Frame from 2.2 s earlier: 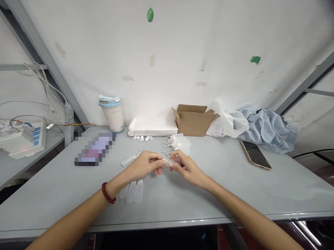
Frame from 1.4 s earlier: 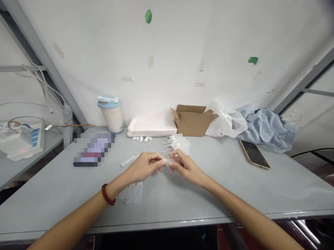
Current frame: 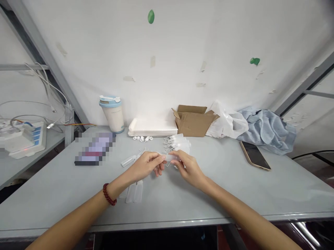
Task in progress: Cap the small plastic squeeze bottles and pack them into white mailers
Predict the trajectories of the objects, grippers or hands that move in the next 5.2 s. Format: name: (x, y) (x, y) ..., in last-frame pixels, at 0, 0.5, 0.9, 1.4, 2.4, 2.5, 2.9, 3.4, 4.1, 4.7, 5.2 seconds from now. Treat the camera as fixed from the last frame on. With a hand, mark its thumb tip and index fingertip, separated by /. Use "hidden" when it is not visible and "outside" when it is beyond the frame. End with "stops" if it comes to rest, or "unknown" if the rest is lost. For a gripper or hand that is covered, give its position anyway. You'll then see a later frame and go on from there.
small translucent squeeze bottle: (171, 158) (171, 159) (171, 159) (172, 160) (182, 147) (187, 143) (187, 141) (180, 134) stops
small translucent squeeze bottle: hidden hidden hidden hidden (148, 164) (148, 164) (148, 164) (148, 164) (148, 164) (156, 161) (167, 157)
white needle-tip bottle cap: (165, 158) (166, 159) (165, 159) (166, 160) (175, 145) (176, 144) (179, 139) (175, 135) stops
white needle-tip bottle cap: hidden hidden hidden hidden hidden hidden hidden (142, 139) (139, 143) (147, 146) (159, 149)
left hand: (167, 156)/(164, 168) (166, 161)/(164, 169) (167, 157)/(164, 169) (167, 158)/(161, 172) (146, 144)/(148, 145) (140, 141)/(144, 141) (144, 142)/(147, 144) (143, 143)/(145, 145) (138, 145)/(141, 146) (150, 146)/(148, 143) (159, 151)/(157, 146)
right hand: (173, 161)/(169, 156) (173, 156)/(172, 165) (173, 161)/(169, 157) (174, 161)/(169, 162) (183, 143)/(188, 153) (189, 138)/(192, 148) (186, 143)/(184, 140) (185, 135)/(181, 132) (153, 160)/(156, 167) (155, 160)/(162, 166) (163, 160)/(165, 158)

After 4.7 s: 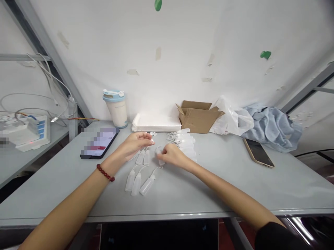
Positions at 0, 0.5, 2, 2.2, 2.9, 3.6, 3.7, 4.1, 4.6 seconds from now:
small translucent squeeze bottle: (160, 156) (171, 152) (170, 150) stops
white needle-tip bottle cap: (152, 141) (164, 144) (163, 146) (162, 148) stops
left hand: (155, 141)/(153, 138) (165, 146)/(162, 141) (163, 147)/(163, 144) (163, 148)/(165, 148) (165, 149)/(164, 153) (168, 145)/(162, 158) (168, 147)/(163, 159) (167, 150)/(168, 152) (168, 147)/(160, 160)
right hand: (159, 155)/(166, 161) (167, 155)/(169, 153) (167, 154)/(169, 150) (167, 153)/(169, 150) (166, 153)/(168, 151) (169, 151)/(169, 148) (169, 151)/(169, 149) (168, 152)/(170, 150) (167, 154)/(169, 152)

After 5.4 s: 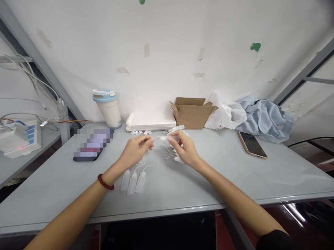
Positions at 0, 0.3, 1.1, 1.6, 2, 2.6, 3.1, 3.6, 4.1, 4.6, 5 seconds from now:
small translucent squeeze bottle: (172, 140) (184, 127) (181, 129) (181, 132) (181, 132) (181, 132) hidden hidden hidden hidden hidden
small translucent squeeze bottle: (140, 183) (140, 183) (140, 183) (140, 183) (140, 182) (150, 170) (156, 157) (156, 155) stops
white needle-tip bottle cap: (163, 138) (177, 126) (175, 129) hidden hidden hidden hidden hidden hidden hidden hidden
white needle-tip bottle cap: hidden hidden (134, 134) (131, 135) (146, 140) (148, 141) (154, 143) (155, 146) stops
left hand: (154, 140)/(154, 145) (133, 133)/(135, 131) (134, 136)/(137, 135) (130, 138)/(133, 138) (148, 143)/(148, 139) (151, 143)/(149, 139) (157, 145)/(154, 143) (157, 144)/(155, 144) (156, 147)/(154, 140) (156, 144)/(155, 145) (153, 146)/(155, 135)
right hand: (170, 138)/(171, 139) (181, 128)/(182, 126) (183, 129)/(181, 127) (160, 156)/(156, 153) (144, 198)/(138, 185) (147, 185)/(151, 181) (158, 163)/(157, 163) (161, 160)/(155, 159) (158, 163)/(154, 162) (160, 157)/(156, 160) (157, 156)/(161, 153)

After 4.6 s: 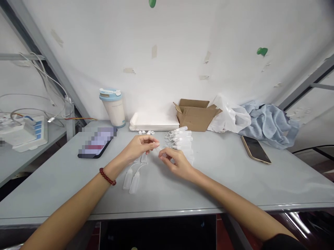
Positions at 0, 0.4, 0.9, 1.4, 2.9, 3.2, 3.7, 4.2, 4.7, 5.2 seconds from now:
small translucent squeeze bottle: (160, 153) (161, 155) (165, 148) (165, 148) (167, 148) (177, 134) (183, 132) (180, 132) (182, 134) hidden
white needle-tip bottle cap: (158, 145) (156, 146) (158, 142) (158, 146) (162, 147) (170, 131) (177, 131) hidden hidden hidden
left hand: (160, 144)/(158, 145) (157, 146)/(159, 135) (156, 135)/(153, 140) (161, 143)/(155, 154) (163, 147)/(158, 155) (151, 136)/(152, 137) (149, 139)/(153, 135) (149, 140)/(153, 136) (152, 136)/(152, 133) (151, 135)/(152, 133)
right hand: (163, 158)/(159, 160) (161, 157)/(164, 154) (164, 152)/(164, 144) (169, 150)/(165, 146) (169, 143)/(168, 152) (179, 136)/(176, 131) (185, 132)/(183, 130) (181, 135)/(177, 133) (147, 167)/(144, 156) (147, 163)/(142, 155)

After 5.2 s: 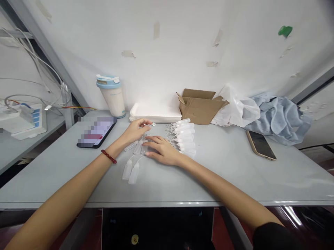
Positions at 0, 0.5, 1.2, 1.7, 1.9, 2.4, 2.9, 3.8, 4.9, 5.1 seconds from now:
small translucent squeeze bottle: (145, 148) (151, 146) (163, 139) (167, 137) (165, 135) (164, 138) stops
white needle-tip bottle cap: (150, 126) (150, 126) (159, 137) (157, 134) (158, 132) (158, 135) (157, 136) (157, 135) (157, 139) (158, 139)
left hand: (151, 127)/(152, 125) (152, 127)/(151, 126) (161, 136)/(162, 137) (161, 135)/(160, 134) (159, 131)/(162, 131) (161, 135)/(160, 136) (159, 137)/(160, 135) (158, 133)/(155, 116) (160, 137)/(156, 144) (162, 139)/(158, 145)
right hand: (146, 154)/(142, 146) (149, 153)/(148, 140) (163, 145)/(160, 132) (166, 142)/(162, 131) (169, 139)/(161, 134) (171, 142)/(158, 139) (168, 145)/(160, 144) (169, 143)/(162, 144) (165, 142)/(163, 137) (166, 138)/(165, 142)

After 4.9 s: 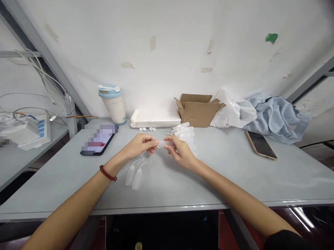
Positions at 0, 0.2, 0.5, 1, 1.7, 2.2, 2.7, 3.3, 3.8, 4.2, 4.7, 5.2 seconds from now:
small translucent squeeze bottle: (164, 144) (164, 144) (168, 144) (166, 144) (190, 120) (185, 124) stops
small translucent squeeze bottle: (137, 179) (137, 179) (137, 179) (137, 179) (137, 179) (137, 179) (136, 181) (146, 172) (166, 148) (162, 145) (167, 142) (167, 147)
white needle-tip bottle cap: (158, 144) (159, 143) (163, 143) (161, 144) (185, 116) (180, 126) stops
white needle-tip bottle cap: hidden hidden hidden hidden (141, 130) (142, 131) (144, 134) (150, 137) (153, 135) (159, 141) (164, 141) (164, 146)
left hand: (161, 142)/(158, 148) (163, 143)/(159, 149) (165, 145)/(165, 145) (165, 144)/(161, 151) (139, 133)/(141, 128) (141, 133)/(145, 130) (145, 135)/(145, 135) (151, 137)/(150, 137) (156, 137)/(156, 137) (159, 140)/(161, 138) (165, 142)/(165, 144) (166, 145)/(165, 151)
right hand: (166, 146)/(164, 142) (166, 143)/(165, 146) (168, 136)/(176, 146) (166, 145)/(164, 147) (191, 121)/(188, 115) (187, 125)/(183, 119) (146, 198)/(135, 187) (145, 194)/(145, 188) (166, 150)/(163, 152) (162, 152)/(165, 151) (163, 144)/(171, 143) (164, 144)/(171, 145)

